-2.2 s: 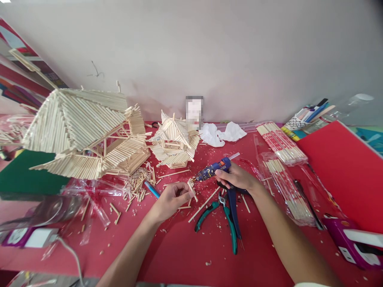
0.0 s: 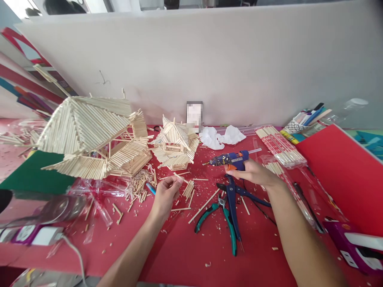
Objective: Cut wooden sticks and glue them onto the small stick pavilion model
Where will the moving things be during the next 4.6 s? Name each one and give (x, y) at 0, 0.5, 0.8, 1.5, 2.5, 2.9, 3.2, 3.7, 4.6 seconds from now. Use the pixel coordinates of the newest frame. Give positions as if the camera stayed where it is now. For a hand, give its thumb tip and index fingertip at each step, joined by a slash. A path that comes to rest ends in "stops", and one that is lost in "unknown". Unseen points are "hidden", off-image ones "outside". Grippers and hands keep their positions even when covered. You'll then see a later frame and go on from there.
blue hot glue gun: (232, 159) (230, 159) (217, 156) stops
short wooden stick: (180, 178) (175, 174) (177, 174) (178, 168) stops
left hand: (184, 179)/(180, 185) (182, 175)/(175, 184) (184, 173)/(177, 183) (186, 167)/(179, 177) stops
right hand: (226, 172)/(228, 172) (227, 170)/(229, 170) (220, 166)/(224, 166) stops

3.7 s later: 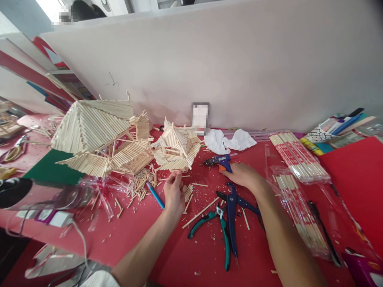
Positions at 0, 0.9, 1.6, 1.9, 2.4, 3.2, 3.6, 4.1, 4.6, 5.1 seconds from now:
left hand: (183, 170)/(179, 177) (183, 170)/(179, 177) (183, 170)/(180, 176) (183, 170)/(179, 177) (184, 171)/(180, 176) (167, 177)/(157, 178) (172, 177)/(165, 174) (173, 174)/(167, 169) (173, 176)/(169, 171) (173, 176)/(167, 172)
right hand: (221, 170)/(227, 173) (221, 170)/(227, 174) (221, 170)/(227, 174) (221, 170)/(227, 173) (222, 170)/(227, 173) (211, 174)/(219, 180) (184, 173)/(194, 181) (184, 172)/(193, 178) stops

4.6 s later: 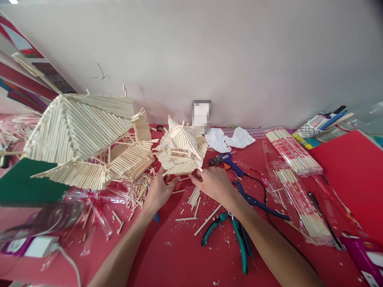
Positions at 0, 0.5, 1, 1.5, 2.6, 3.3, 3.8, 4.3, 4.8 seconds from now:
left hand: (179, 180)/(173, 175) (179, 180)/(172, 176) (178, 183)/(171, 185) (181, 191)/(182, 172) (160, 171)/(158, 163) (162, 169)/(167, 161) (166, 166)/(165, 163) (176, 166)/(175, 166) (177, 166)/(176, 166)
right hand: (191, 175)/(200, 180) (191, 174)/(200, 180) (191, 175)/(200, 180) (192, 174)/(200, 180) (209, 163)/(206, 165) (211, 163)/(205, 161) (209, 165)/(201, 158) (213, 155)/(203, 143) (212, 152)/(202, 137)

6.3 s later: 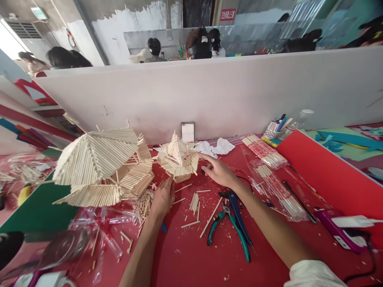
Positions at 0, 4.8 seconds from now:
right hand: (202, 167)/(197, 154) (152, 245)/(137, 241)

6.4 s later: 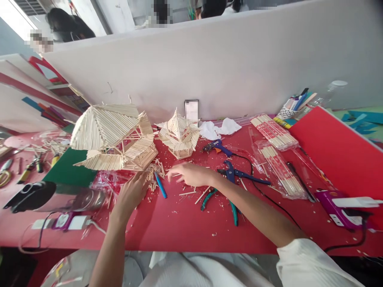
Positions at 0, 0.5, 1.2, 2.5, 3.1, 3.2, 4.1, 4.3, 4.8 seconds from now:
left hand: (149, 180)/(150, 171) (160, 170)/(165, 161) (163, 165)/(166, 164) (173, 179)/(182, 181) (180, 177)/(183, 176) (177, 176)/(181, 176) (158, 169)/(158, 170) (157, 166)/(157, 167) (157, 164)/(160, 164)
right hand: (184, 177)/(169, 184) (204, 164)/(196, 168) (196, 164)/(188, 165) (185, 176)/(186, 179) (183, 175)/(175, 170) (184, 175)/(174, 170) (185, 170)/(182, 172) (186, 170)/(183, 172) (165, 168)/(162, 163)

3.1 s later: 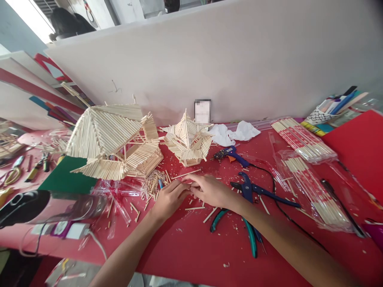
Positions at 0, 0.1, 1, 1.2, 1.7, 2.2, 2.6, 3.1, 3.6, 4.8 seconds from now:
left hand: (187, 190)/(190, 189) (183, 188)/(188, 188) (162, 177)/(162, 178) (161, 174)/(161, 174) (162, 173)/(164, 172) (157, 174)/(159, 174) (150, 183)/(158, 177) (146, 182)/(151, 181) (147, 178)/(153, 175) (170, 176)/(172, 174)
right hand: (191, 189)/(181, 182) (192, 189)/(180, 181) (193, 183)/(189, 185) (194, 183)/(190, 184) (169, 179)/(167, 172) (162, 174)/(163, 172) (164, 178)/(161, 176) (164, 172)/(162, 174) (161, 175)/(159, 175) (223, 173)/(220, 174)

